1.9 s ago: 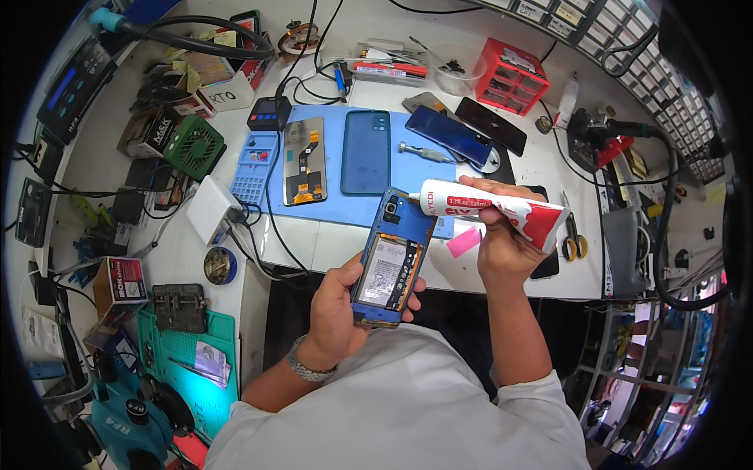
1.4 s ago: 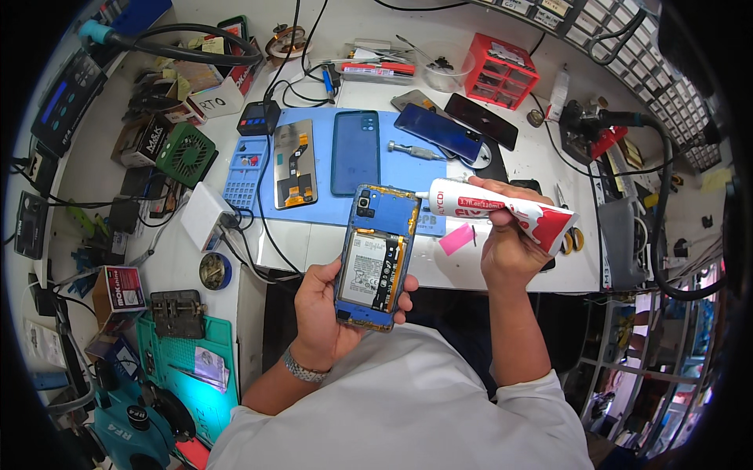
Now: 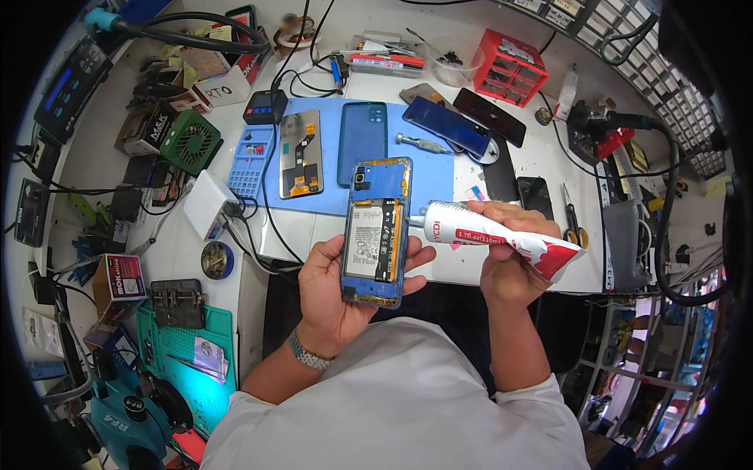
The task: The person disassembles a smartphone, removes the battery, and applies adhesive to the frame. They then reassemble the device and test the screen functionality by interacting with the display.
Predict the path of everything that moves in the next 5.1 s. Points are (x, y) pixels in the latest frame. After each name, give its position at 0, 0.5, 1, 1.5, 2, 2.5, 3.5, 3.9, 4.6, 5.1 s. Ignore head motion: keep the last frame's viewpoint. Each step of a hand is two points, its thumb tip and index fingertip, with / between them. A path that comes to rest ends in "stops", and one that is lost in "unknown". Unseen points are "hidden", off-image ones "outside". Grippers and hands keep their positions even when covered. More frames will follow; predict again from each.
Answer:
blue smartphone: (376, 233) (369, 223) (362, 210) (364, 212) (362, 209) (369, 211) (394, 221) (399, 226) (403, 231) (407, 238)
red and white glue tube: (498, 235) (487, 253) (482, 275) (481, 270) (478, 272) (468, 272) (452, 273) (460, 261) (468, 237) (479, 218)
left hand: (340, 237)/(396, 218) (330, 230)/(383, 204) (327, 220)/(378, 195) (326, 218)/(377, 193) (326, 215)/(379, 192) (332, 215)/(384, 195) (360, 225)/(407, 212) (361, 230)/(410, 218) (371, 233)/(421, 226) (375, 239)/(421, 229)
right hand: (487, 250)/(512, 221) (478, 260)/(495, 235) (473, 284)/(488, 258) (474, 281)/(487, 252) (471, 285)/(481, 252) (453, 285)/(467, 252) (433, 276)/(452, 253) (441, 270)/(461, 241) (450, 234)/(471, 218) (465, 214)/(481, 200)

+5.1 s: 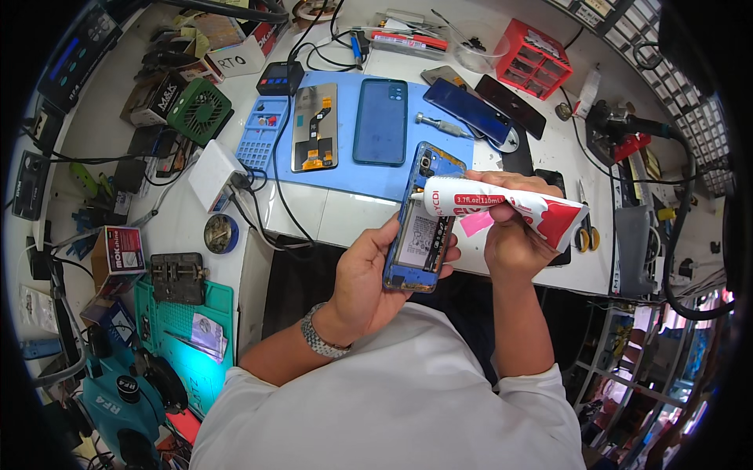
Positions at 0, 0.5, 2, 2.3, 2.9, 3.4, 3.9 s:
blue smartphone: (424, 220) (427, 224) (419, 230) (415, 226) (401, 216) (382, 197) (374, 192)
red and white glue tube: (501, 204) (515, 190) (544, 188) (553, 188) (530, 216) (501, 247) (484, 279)
left hand: (390, 219)/(438, 213) (394, 222)/(444, 215) (370, 230)/(434, 225) (365, 223)/(432, 219) (357, 215)/(419, 206) (341, 203)/(394, 181) (339, 198)/(389, 176)
right hand: (486, 200)/(506, 186) (499, 182)/(518, 171) (534, 177)/(550, 168) (543, 179)/(560, 174) (511, 217)/(542, 201) (486, 253)/(506, 233) (460, 289)/(488, 263)

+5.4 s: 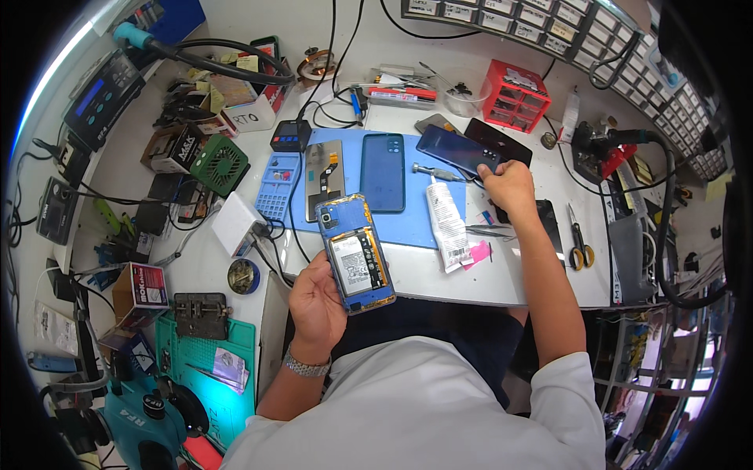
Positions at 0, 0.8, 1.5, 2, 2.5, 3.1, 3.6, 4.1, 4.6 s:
blue smartphone: (355, 255) (399, 268) (397, 267) (395, 268) (398, 272) (349, 336) (375, 252) (393, 194) (436, 186)
dark blue phone back cover: (459, 152) (406, 267) (399, 265) (395, 269) (398, 273) hidden hidden hidden hidden
left hand: (319, 261)/(350, 237) (355, 249)/(396, 251) (381, 260)/(399, 254) (375, 262)/(395, 256) (379, 266)/(399, 262) (368, 292)/(352, 324) (394, 209)/(394, 199) (354, 155)/(352, 133) (346, 117)/(328, 97)
right hand: (481, 168)/(497, 177) (425, 218)/(416, 205) (419, 222)/(411, 207) (415, 222)/(420, 206) (415, 228)/(415, 219) (392, 319)/(383, 287) (372, 316)/(365, 298) (438, 246)/(439, 249) (484, 233)/(482, 236)

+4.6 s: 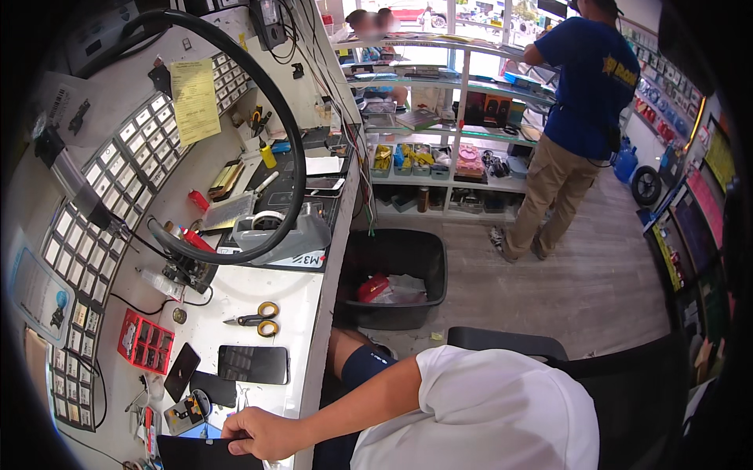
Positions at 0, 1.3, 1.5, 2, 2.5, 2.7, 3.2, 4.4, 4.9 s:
blue smartphone: (209, 455) outside outside outside outside outside outside outside outside
right hand: (230, 449)/(235, 447) outside/(238, 464) outside/(224, 459) outside outside outside outside outside outside

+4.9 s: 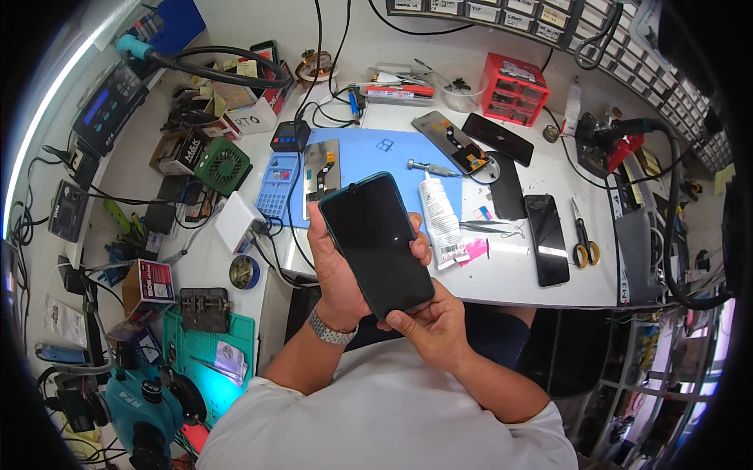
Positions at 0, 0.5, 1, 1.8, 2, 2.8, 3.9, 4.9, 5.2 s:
blue smartphone: (376, 247) (378, 245) (386, 249) (398, 255) (398, 257) (373, 258) (386, 210) stops
teal phone case: (376, 247) (378, 245) (386, 249) (398, 255) (398, 257) (373, 258) (388, 200) stops
left hand: (297, 206)/(401, 206) (300, 205)/(395, 199) (318, 199)/(404, 201) (334, 199)/(420, 206) (337, 201)/(420, 207) (387, 255)/(384, 229) (383, 213)/(380, 199) (383, 214)/(370, 200) (390, 217)/(377, 201)
right hand: (391, 315)/(395, 293) (389, 314)/(395, 290) (410, 314)/(411, 304) (436, 317)/(421, 311) (440, 298)/(427, 280) (387, 210)/(378, 188) (420, 208)/(419, 201) (418, 195)/(403, 179) (419, 196)/(409, 183)

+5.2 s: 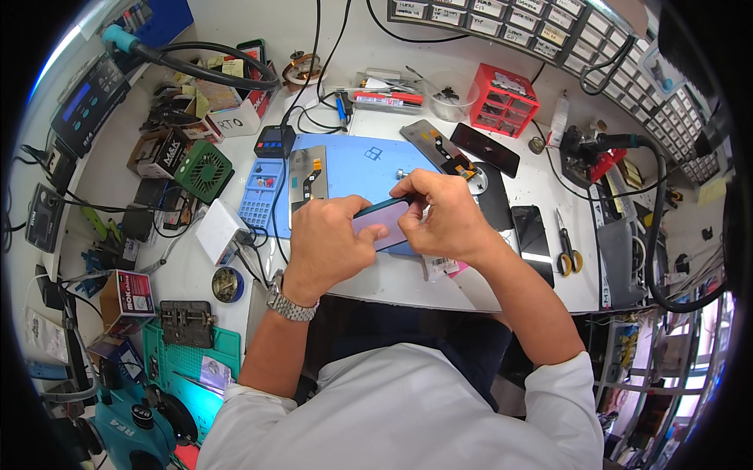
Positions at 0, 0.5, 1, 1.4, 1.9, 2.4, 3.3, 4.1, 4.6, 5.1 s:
blue smartphone: (378, 224) (378, 223) (378, 229) (375, 227) (381, 228) (381, 228) (378, 230) (395, 231) (427, 300) (433, 396)
teal phone case: (378, 213) (383, 210) (386, 220) (383, 219) (387, 219) (382, 220) (379, 222) (396, 228) (428, 299) (433, 396)
small blue SIM tray: (373, 153) (373, 153) (373, 153) (372, 154) (395, 143) (401, 210) hidden hidden hidden hidden
left hand: (381, 229)/(367, 213) (378, 226)/(370, 208) (375, 230)/(389, 225) (373, 228)/(386, 224) (381, 227)/(388, 221) (383, 226)/(388, 215) (385, 230)/(387, 217) (382, 231)/(390, 220) (420, 296)/(426, 283) (427, 382)/(426, 362)
right hand: (412, 209)/(402, 195) (421, 208)/(416, 204) (425, 218)/(406, 204) (385, 158)/(384, 147) (401, 151)/(395, 142) (419, 212)/(418, 208) (417, 231)/(405, 219) (430, 233)/(422, 225) (461, 305)/(459, 303) (456, 418)/(476, 360)

